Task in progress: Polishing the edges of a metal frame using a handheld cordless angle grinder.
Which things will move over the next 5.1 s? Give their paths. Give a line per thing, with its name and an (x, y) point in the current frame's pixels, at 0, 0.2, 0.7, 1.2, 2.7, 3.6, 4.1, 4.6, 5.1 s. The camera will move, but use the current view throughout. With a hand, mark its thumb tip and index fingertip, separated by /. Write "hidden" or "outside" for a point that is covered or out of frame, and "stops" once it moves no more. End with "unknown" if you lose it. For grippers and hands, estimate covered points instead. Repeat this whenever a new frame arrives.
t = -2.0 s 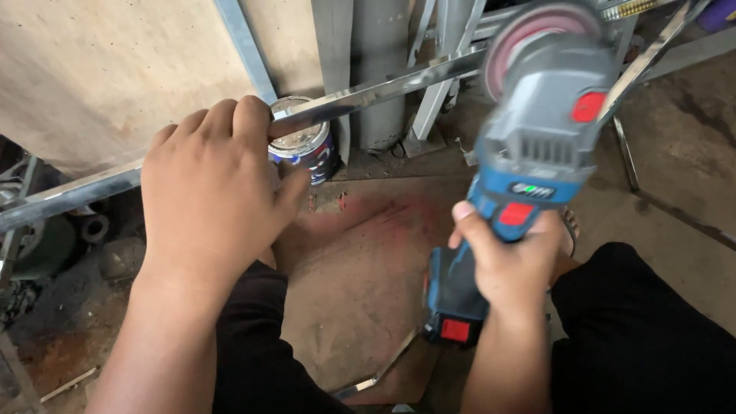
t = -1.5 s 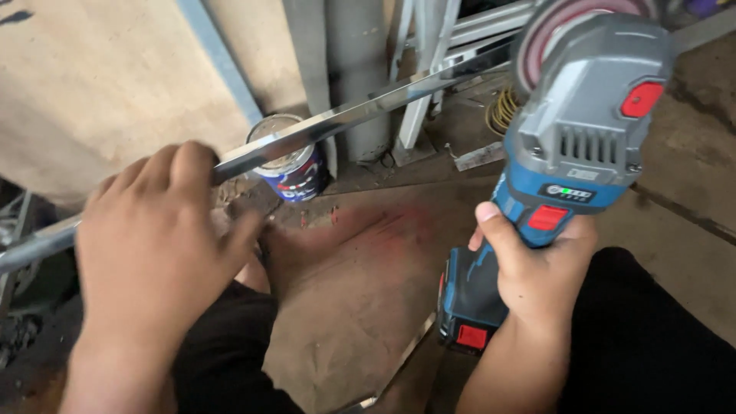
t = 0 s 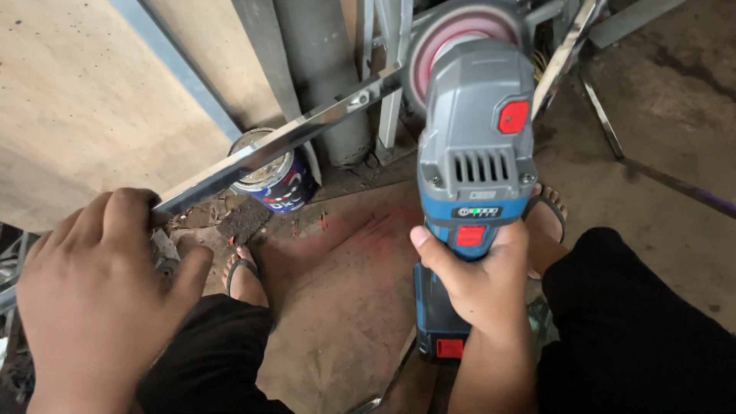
blue and gray cordless angle grinder: (475, 193) (440, 203) (443, 204) (448, 200) (476, 179) (454, 188) (449, 190) (428, 201) (424, 203)
shiny square-tube metal frame: (328, 116) (315, 118) (310, 123) (305, 123) (313, 123) (305, 125) (299, 126) (284, 136) (276, 140)
right hand: (419, 227)/(438, 218) (400, 240)/(425, 217) (397, 242)/(419, 218) (396, 241)/(418, 221) (406, 203)/(424, 229) (393, 215)/(403, 241) (389, 222)/(406, 241) (378, 234)/(399, 221) (374, 239)/(395, 231)

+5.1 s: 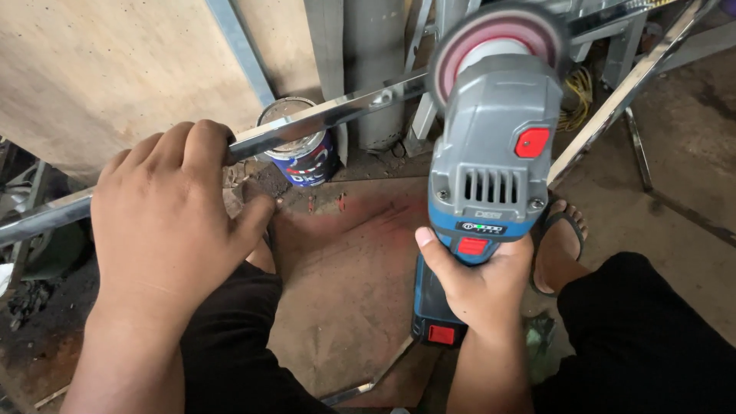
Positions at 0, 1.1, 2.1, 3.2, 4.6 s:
blue and gray cordless angle grinder: (485, 198) (487, 199) (457, 220) (597, 173) (525, 188)
shiny square-tube metal frame: (347, 108) (346, 107) (340, 116) (388, 97) (371, 95)
right hand: (427, 226)/(449, 221) (419, 230)/(441, 233) (394, 261)/(442, 214) (513, 190)/(528, 215) (454, 215)/(467, 238)

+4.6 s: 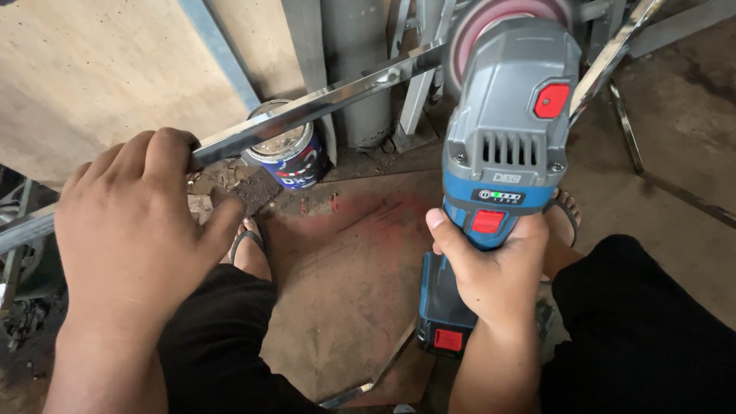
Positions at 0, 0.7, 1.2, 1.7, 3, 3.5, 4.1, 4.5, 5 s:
blue and gray cordless angle grinder: (504, 178) (448, 197) (387, 220) (370, 234) (571, 151) (578, 153) (548, 166) (552, 166) (537, 174)
shiny square-tube metal frame: (345, 93) (316, 107) (295, 115) (256, 135) (373, 88) (375, 90) (372, 91) stops
left hand: (221, 188)/(184, 172) (227, 187)/(181, 174) (223, 189)/(180, 174) (216, 189)/(178, 178) (200, 205)/(167, 166) (198, 206)/(168, 167) (197, 209)/(168, 168) (204, 210)/(172, 166) (207, 200)/(175, 169)
right hand: (436, 210)/(450, 232) (397, 237)/(418, 218) (357, 267)/(385, 228) (339, 292)/(354, 254) (579, 180)/(495, 195) (577, 179)/(490, 203) (551, 197)/(461, 230) (553, 197)/(463, 229) (545, 206)/(456, 235)

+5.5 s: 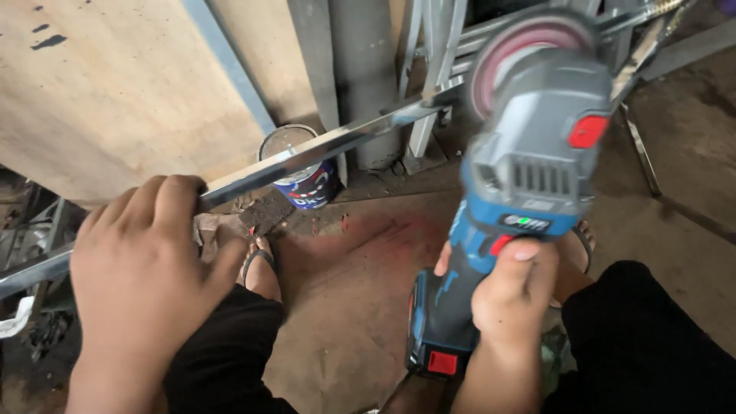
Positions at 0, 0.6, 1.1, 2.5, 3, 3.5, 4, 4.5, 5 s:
blue and gray cordless angle grinder: (523, 201) (525, 206) (482, 222) (478, 225) (455, 233) (432, 241) (427, 243) (410, 249) (400, 250)
shiny square-tube metal frame: (354, 135) (357, 135) (347, 135) (341, 137) (335, 141) (330, 142) (326, 142) (317, 147) (310, 149)
right hand: (526, 238)/(447, 268) (519, 246)/(443, 271) (484, 258)/(424, 288) (471, 268)/(423, 276) (447, 276)/(403, 302) (429, 285)/(401, 304) (424, 293)/(395, 310) (410, 302)/(385, 313) (395, 307)/(381, 306)

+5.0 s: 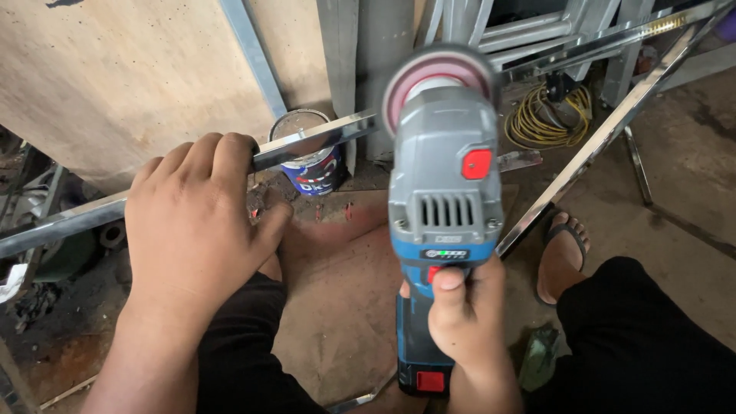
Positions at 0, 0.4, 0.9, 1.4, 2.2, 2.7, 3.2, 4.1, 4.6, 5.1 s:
blue and gray cordless angle grinder: (444, 224) (435, 228) (429, 231) (418, 235) (447, 228) (434, 227) (419, 235) (412, 236) (404, 238) (412, 233)
shiny square-tube metal frame: (354, 125) (349, 127) (341, 130) (333, 133) (338, 134) (333, 136) (330, 136) (320, 138) (316, 140) (323, 138)
left hand: (262, 198)/(239, 169) (264, 197)/(240, 167) (268, 191)/(239, 168) (271, 193)/(239, 168) (267, 191)/(240, 173) (267, 194)/(244, 170) (266, 195)/(241, 173) (274, 195)/(245, 172) stops
right hand: (448, 273)/(415, 281) (436, 276)/(409, 283) (428, 280)/(401, 289) (418, 290)/(394, 292) (435, 275)/(404, 282) (420, 280)/(391, 295) (408, 288)/(385, 288) (403, 290)/(381, 293) (395, 298)/(377, 296) (396, 282)/(376, 299)

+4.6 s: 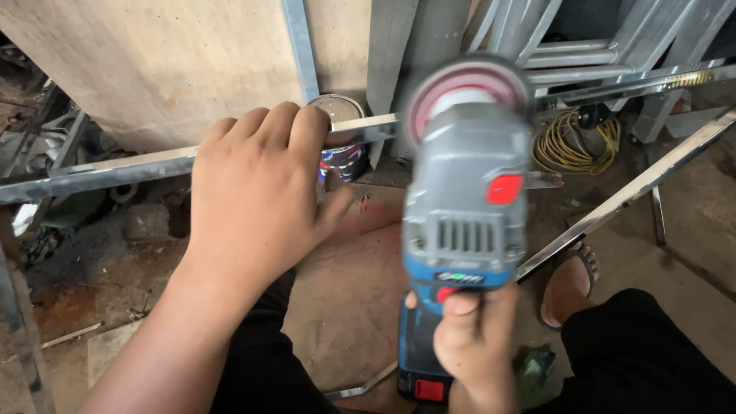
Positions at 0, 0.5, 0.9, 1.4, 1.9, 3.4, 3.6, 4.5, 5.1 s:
blue and gray cordless angle grinder: (462, 239) (480, 236) (495, 234) (409, 244) (578, 238) (488, 234) (428, 244) (405, 239) (687, 234)
shiny square-tube metal frame: (385, 127) (393, 125) (393, 124) (343, 131) (411, 117) (396, 123) (367, 127) (334, 131) (454, 118)
left hand: (337, 176)/(308, 150) (333, 176)/(312, 146) (335, 177)/(312, 140) (333, 179)/(309, 147) (323, 168)/(306, 144) (317, 174)/(305, 148) (324, 172)/(308, 145) (327, 170)/(309, 104) (325, 170)/(309, 129)
right hand: (458, 299)/(418, 293) (470, 283)/(420, 297) (485, 279)/(429, 295) (417, 300)/(411, 260) (575, 281)/(476, 287) (475, 282)/(433, 290) (428, 301)/(415, 275) (420, 294)/(410, 240) (713, 279)/(575, 269)

